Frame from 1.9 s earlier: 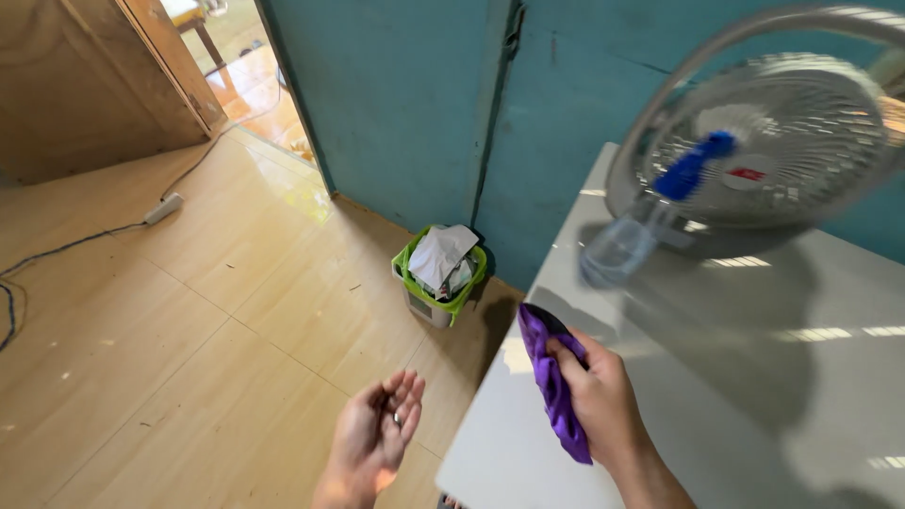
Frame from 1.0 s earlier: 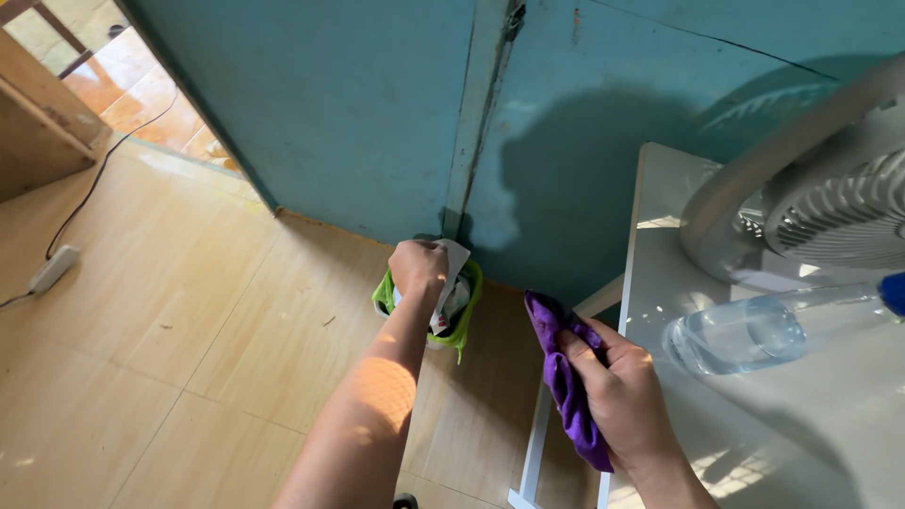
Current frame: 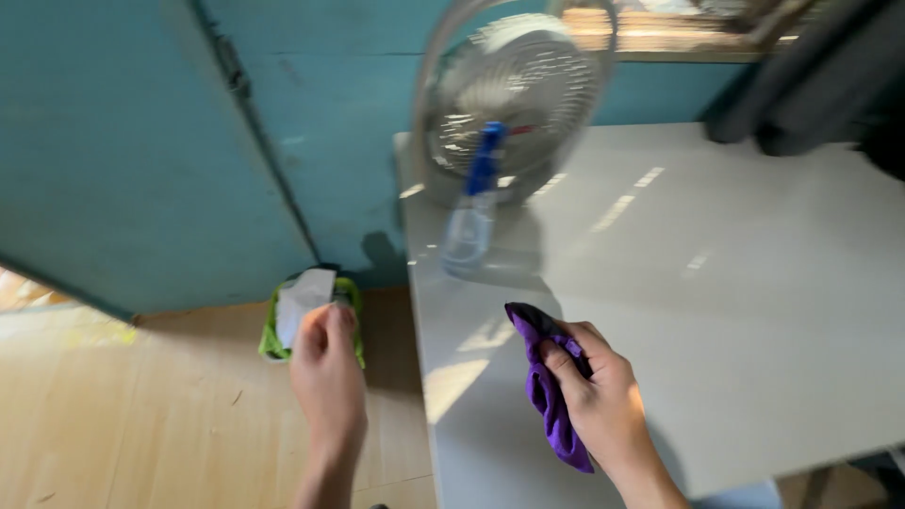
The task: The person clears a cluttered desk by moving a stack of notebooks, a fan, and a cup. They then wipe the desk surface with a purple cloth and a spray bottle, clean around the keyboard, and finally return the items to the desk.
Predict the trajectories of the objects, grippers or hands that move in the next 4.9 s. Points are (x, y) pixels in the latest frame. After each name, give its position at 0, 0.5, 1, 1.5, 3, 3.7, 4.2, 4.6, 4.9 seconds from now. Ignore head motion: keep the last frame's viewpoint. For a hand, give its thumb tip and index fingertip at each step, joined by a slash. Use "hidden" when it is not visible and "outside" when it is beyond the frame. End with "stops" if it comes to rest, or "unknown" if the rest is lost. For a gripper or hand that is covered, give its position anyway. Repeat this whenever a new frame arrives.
purple cloth: (547, 382) outside outside outside hidden hidden hidden hidden hidden
left hand: (337, 315)/(349, 318) outside outside outside outside outside outside outside outside
right hand: (545, 345)/(537, 334) outside outside outside outside outside outside outside outside

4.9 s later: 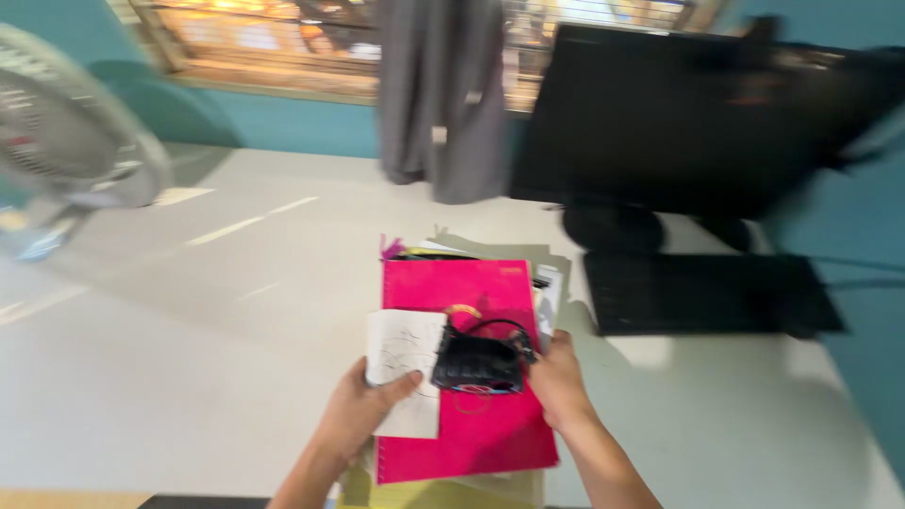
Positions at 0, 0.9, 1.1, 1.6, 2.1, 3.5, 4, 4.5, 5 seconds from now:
stack of notebooks with pink cover and small black fan: (461, 368) (267, 360) (266, 348) stops
small white square fan: outside outside outside outside outside outside (221, 291) (181, 272) (194, 274)
white pen cup: outside outside outside outside outside (802, 472) (466, 294) (382, 280) (384, 285)
left hand: (416, 377)/(404, 362) (205, 364)/(198, 378) (170, 380)/(117, 386) (377, 370)/(380, 363) outside outside/(617, 501) (150, 332)/(156, 327) (138, 298)/(130, 298) (154, 298)/(141, 295)
right hand: (517, 337)/(529, 336) (342, 318)/(362, 306) (381, 321)/(397, 303) (536, 397)/(530, 389) outside outside (474, 319)/(480, 290) (372, 295)/(369, 277) (408, 296)/(403, 256)

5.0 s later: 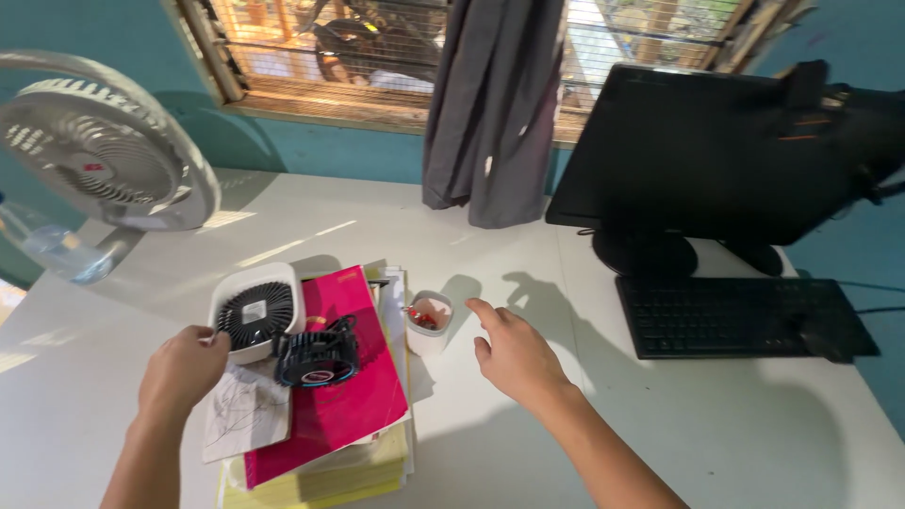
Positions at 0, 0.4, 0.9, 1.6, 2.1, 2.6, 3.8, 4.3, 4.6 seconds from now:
small white square fan: (256, 311) (278, 312) (278, 312) hidden hidden hidden hidden hidden hidden
left hand: (221, 336)/(206, 332) (349, 270)/(347, 267) (639, 384)/(645, 374) outside outside outside outside outside outside
right hand: (480, 343)/(473, 302) (599, 372)/(594, 358) outside outside outside outside outside outside outside

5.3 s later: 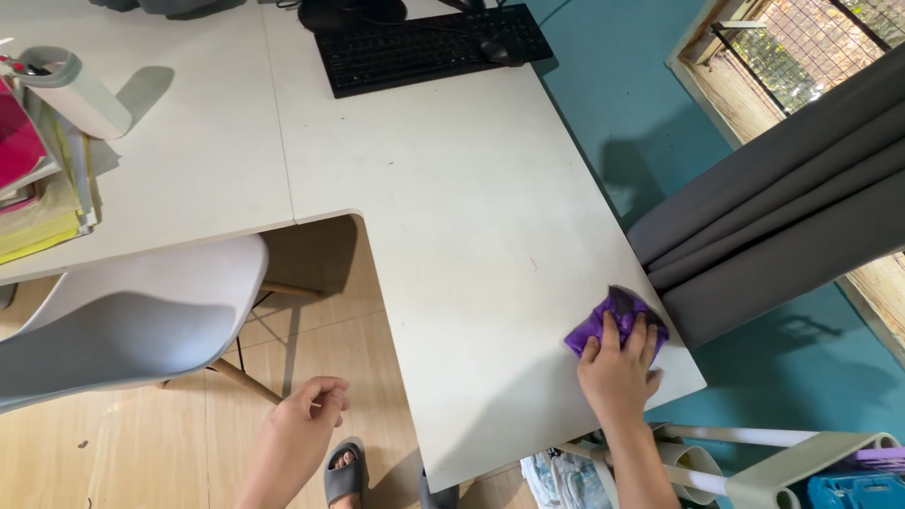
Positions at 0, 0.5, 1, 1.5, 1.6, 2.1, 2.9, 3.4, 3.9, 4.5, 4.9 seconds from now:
purple cloth: (617, 327) (400, 388) (610, 330) (402, 299) (377, 311) (522, 302) (633, 353) (443, 394) (577, 360) (583, 334) (616, 313)
left hand: (337, 394)/(342, 388) (346, 389)/(351, 382) (336, 398)/(338, 394) (337, 383)/(340, 378) (338, 380)/(343, 373) (362, 367)/(363, 364) (367, 358)/(370, 356) (366, 359)/(370, 354) (355, 362)/(359, 360) (366, 343)/(373, 342) (340, 315)/(346, 318)
right hand: (594, 342)/(607, 312) (404, 432)/(391, 391) (566, 325)/(606, 306) (393, 331)/(391, 300) (394, 329)/(388, 317) (536, 287)/(565, 253) (633, 320)/(662, 304) (417, 416)/(414, 374) (547, 348)/(570, 314) (589, 350)/(611, 325) (584, 294)/(620, 276)

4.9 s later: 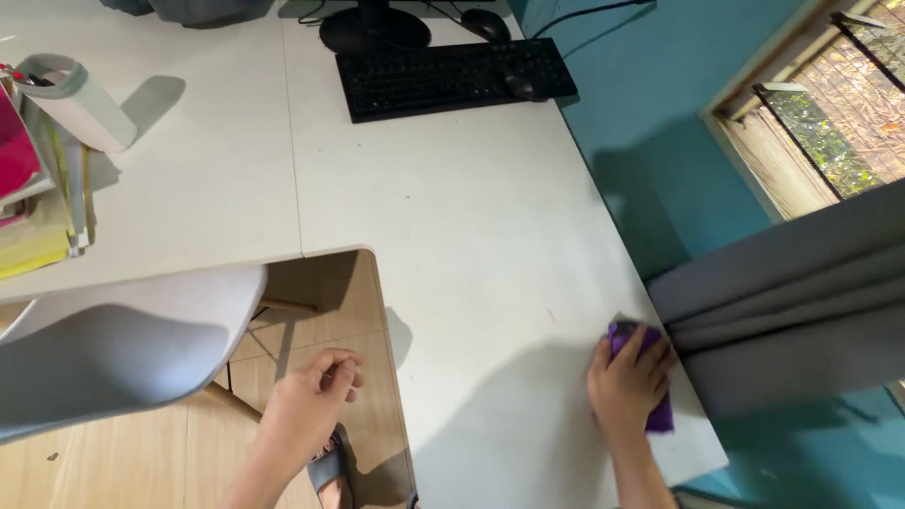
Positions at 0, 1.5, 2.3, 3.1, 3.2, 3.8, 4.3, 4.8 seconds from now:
purple cloth: (641, 370) (384, 205) (578, 232) (385, 142) (433, 130) (272, 197) (334, 130) (225, 205)
left hand: (352, 365)/(357, 366) (193, 226)/(207, 236) (251, 171)/(258, 183) (258, 136)/(263, 151) (251, 123)/(259, 138) (177, 129)/(188, 143) (128, 172)/(143, 183) (153, 161)/(167, 170)
right hand: (606, 345)/(645, 329) (355, 205)/(367, 176) (554, 201)/(595, 201) (389, 143)/(393, 128) (447, 129)/(448, 131) (278, 203)/(258, 183) (301, 141)/(305, 115) (234, 202)/(189, 181)

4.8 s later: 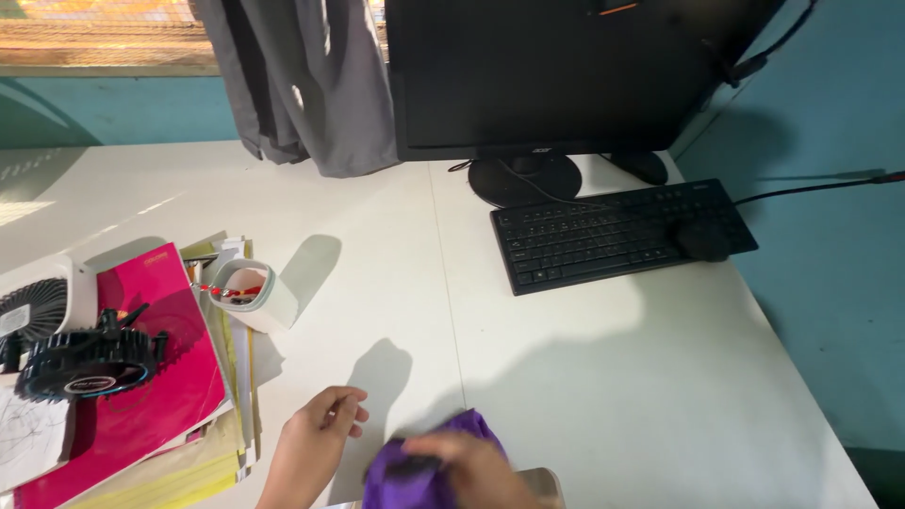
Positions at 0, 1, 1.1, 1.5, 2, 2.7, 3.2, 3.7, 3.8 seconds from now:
purple cloth: (430, 464) (663, 316) (663, 316) (663, 316) (663, 316) (663, 316) (686, 326) (687, 323) (681, 314)
black keyboard: (622, 236) (617, 247) (605, 260) (600, 256) (508, 238) (501, 222) (500, 222) (495, 210) (492, 209)
black gooseneck microphone: (701, 238) (701, 238) (701, 238) (707, 237) (615, 221) (607, 218) stops
left hand: (354, 401)/(360, 400) (521, 247)/(489, 246) (523, 244)/(492, 247) (513, 237)/(481, 246) (398, 223)/(383, 237) (395, 218)/(372, 223) (499, 262)/(511, 215) (505, 251)/(553, 211) (506, 250)/(553, 205)
right hand: (441, 463)/(400, 443) (755, 253)/(769, 248) (752, 251)/(767, 249) (738, 238)/(742, 230) (660, 232)/(655, 220) (636, 252)/(644, 224) (635, 342)/(623, 311) (651, 340)/(641, 308) (649, 332)/(656, 301)

